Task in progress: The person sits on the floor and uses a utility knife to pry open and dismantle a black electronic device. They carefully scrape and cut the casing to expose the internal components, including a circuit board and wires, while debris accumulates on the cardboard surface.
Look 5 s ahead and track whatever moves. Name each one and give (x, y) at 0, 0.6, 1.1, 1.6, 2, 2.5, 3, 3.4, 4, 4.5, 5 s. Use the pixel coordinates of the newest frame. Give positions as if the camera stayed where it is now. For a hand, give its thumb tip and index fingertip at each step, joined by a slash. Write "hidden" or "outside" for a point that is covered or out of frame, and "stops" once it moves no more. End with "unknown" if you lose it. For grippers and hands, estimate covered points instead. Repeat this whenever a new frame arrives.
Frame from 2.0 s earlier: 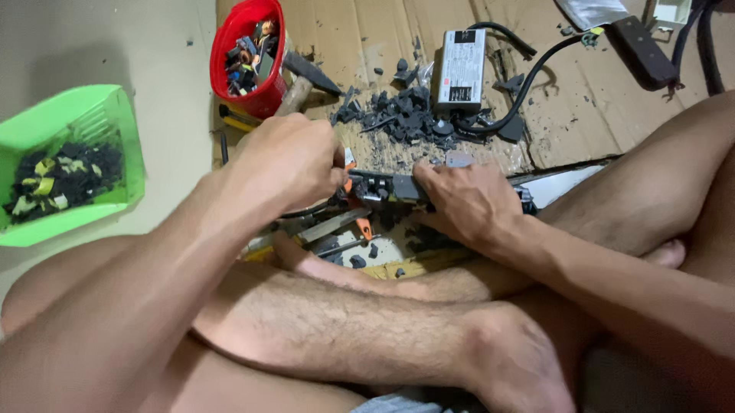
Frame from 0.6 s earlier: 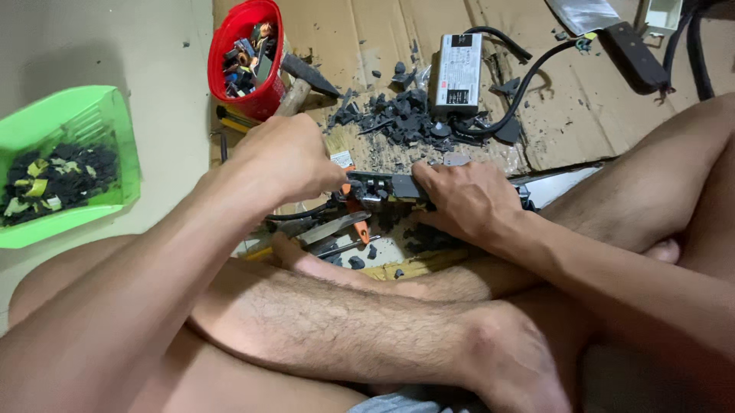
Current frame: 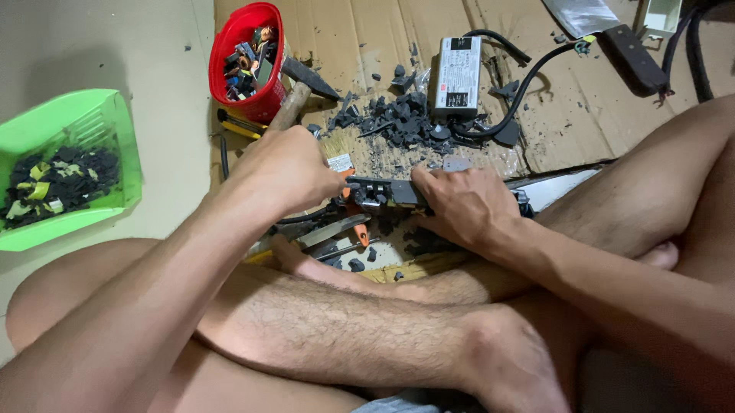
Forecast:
small screwdriver with taped handle: hidden (340, 192) (320, 202) (328, 200) (341, 214) (323, 195) (306, 186) (311, 196) (333, 183) (342, 199) (325, 182)
left hand: (339, 191)/(317, 188) (339, 199)/(321, 197) (330, 200)/(322, 206) (329, 198)/(324, 202) (338, 195)/(335, 209) (336, 201)/(331, 210) (308, 183)/(308, 185) (313, 196)/(317, 198) (348, 190)/(323, 192) (343, 200)/(334, 198) (337, 183)/(329, 181)

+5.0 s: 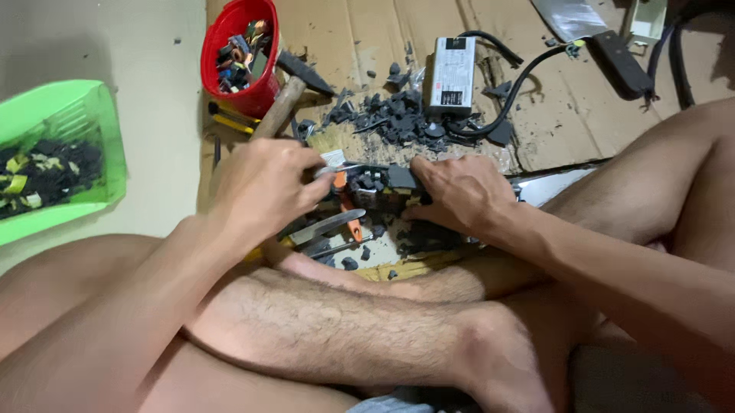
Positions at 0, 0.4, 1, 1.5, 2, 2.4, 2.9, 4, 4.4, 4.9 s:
black potted circuit board device: (431, 187) (428, 189) (429, 189) (428, 193) (429, 193) (428, 191) (430, 190) (427, 197) (428, 206) (424, 198)
small screwdriver with taped handle: (319, 173) (326, 182) (321, 184) (345, 198) (341, 182) (338, 191) (335, 203) (339, 191) (350, 200) (348, 207)
left hand: (332, 174)/(323, 173) (331, 192)/(323, 189) (330, 185)/(319, 189) (339, 212)/(327, 219) (346, 176)/(337, 178) (388, 225)/(384, 228) (337, 219)/(337, 211) (339, 200)/(338, 197) (346, 200)/(347, 189) (339, 207)/(339, 207)
right hand: (411, 218)/(430, 180) (407, 221)/(427, 180) (407, 219)/(428, 179) (413, 216)/(430, 189) (411, 221)/(427, 187) (423, 211)/(430, 184) (409, 218)/(428, 184) (410, 218)/(422, 187) (416, 218)/(414, 193) (410, 220)/(410, 187)

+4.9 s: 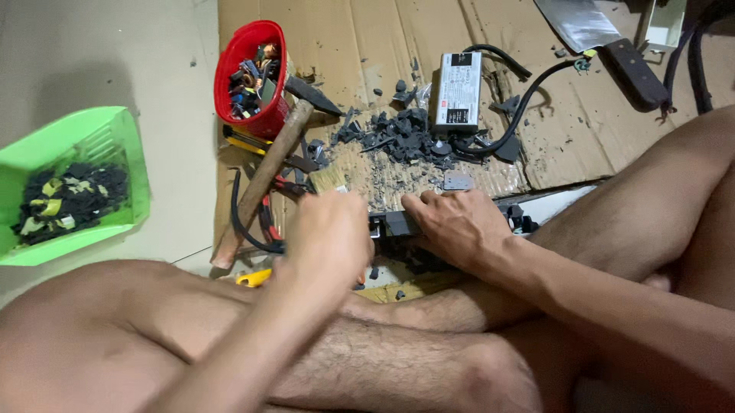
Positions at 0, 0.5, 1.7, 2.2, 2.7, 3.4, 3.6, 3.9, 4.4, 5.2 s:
small screwdriver with taped handle: (355, 236) (354, 243) (353, 208) hidden hidden (362, 249) (365, 252) (356, 242) (354, 229) (350, 234)
left hand: (347, 235)/(347, 234) (367, 244)/(353, 249) (360, 213)/(341, 216) (374, 216)/(367, 209) (364, 222)/(364, 225) (375, 260)/(359, 247) (370, 253)/(359, 258) (359, 253)/(353, 257) (349, 226)/(348, 230) (342, 237)/(348, 243)
right hand: (418, 243)/(417, 212) (413, 235)/(429, 209) (415, 237)/(424, 212) (423, 228)/(424, 217) (409, 237)/(419, 210) stops

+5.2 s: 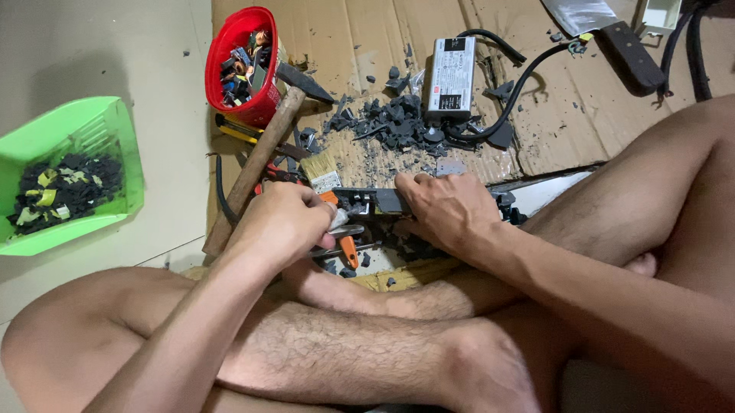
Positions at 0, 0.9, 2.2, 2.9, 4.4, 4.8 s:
small screwdriver with taped handle: (338, 218) hidden (385, 225) (350, 224) (378, 225) (358, 224)
left hand: (328, 221)/(336, 228) (344, 209)/(343, 227) (422, 250)/(371, 224) (342, 223)/(350, 221) (375, 226)/(376, 224) (355, 230)/(359, 227)
right hand: (404, 225)/(409, 192) (407, 225)/(407, 190) (410, 214)/(419, 193) (405, 222)/(416, 194) (419, 206)/(421, 198) (404, 224)/(419, 197)

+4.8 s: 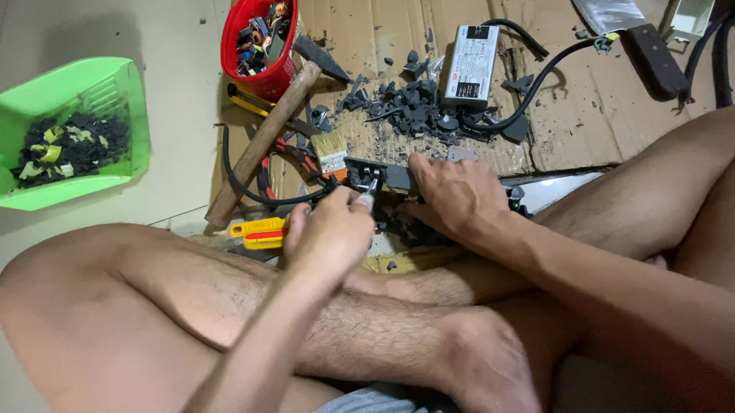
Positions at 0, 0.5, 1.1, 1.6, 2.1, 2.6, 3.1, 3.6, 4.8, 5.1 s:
small screwdriver with taped handle: (364, 202) (377, 201) (400, 204) (355, 197) (350, 171) (351, 182) (356, 187) (365, 189) (353, 181) (326, 193)
left hand: (361, 206)/(364, 206) (380, 203)/(378, 201) (408, 215)/(395, 201) (352, 197)/(358, 207) (355, 179)/(341, 199) (346, 186)/(346, 203) (346, 181)/(345, 194) (359, 187)/(349, 203) (343, 185)/(335, 201) (320, 192)/(324, 205)
right hand: (409, 207)/(427, 182) (422, 188)/(431, 182) (411, 194)/(430, 168) (408, 204)/(430, 173) (407, 203)/(428, 176) (403, 189)/(426, 171) (398, 209)/(425, 168) (404, 210)/(426, 171) (414, 197)/(427, 169) (405, 205)/(421, 153)

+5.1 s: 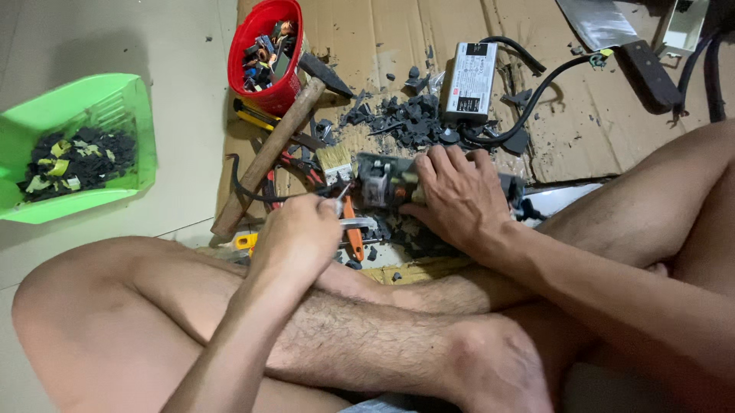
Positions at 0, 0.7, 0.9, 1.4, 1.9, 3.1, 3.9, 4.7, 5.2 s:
black potted circuit board device: (439, 189) (443, 187) (440, 168) (447, 178) (455, 198) (458, 187) stops
small screwdriver with taped handle: (333, 205) (339, 214) (335, 216) (339, 216) (346, 219) hidden (373, 202) (365, 159) (388, 168)
left hand: (328, 204)/(330, 217) (329, 212)/(340, 234) (329, 214)/(341, 227) (333, 217)/(342, 220) (341, 219)/(344, 223) (377, 178)/(360, 178) (377, 208)/(372, 207) (365, 90)/(365, 109) (367, 105)/(384, 135)
right hand: (410, 216)/(425, 165) (407, 171)/(433, 190) (440, 143)/(447, 157) (425, 207)/(440, 141) (426, 218)/(441, 166) (432, 203)/(432, 171) (432, 202)/(428, 168) (430, 201)/(433, 171) (435, 205)/(434, 171)

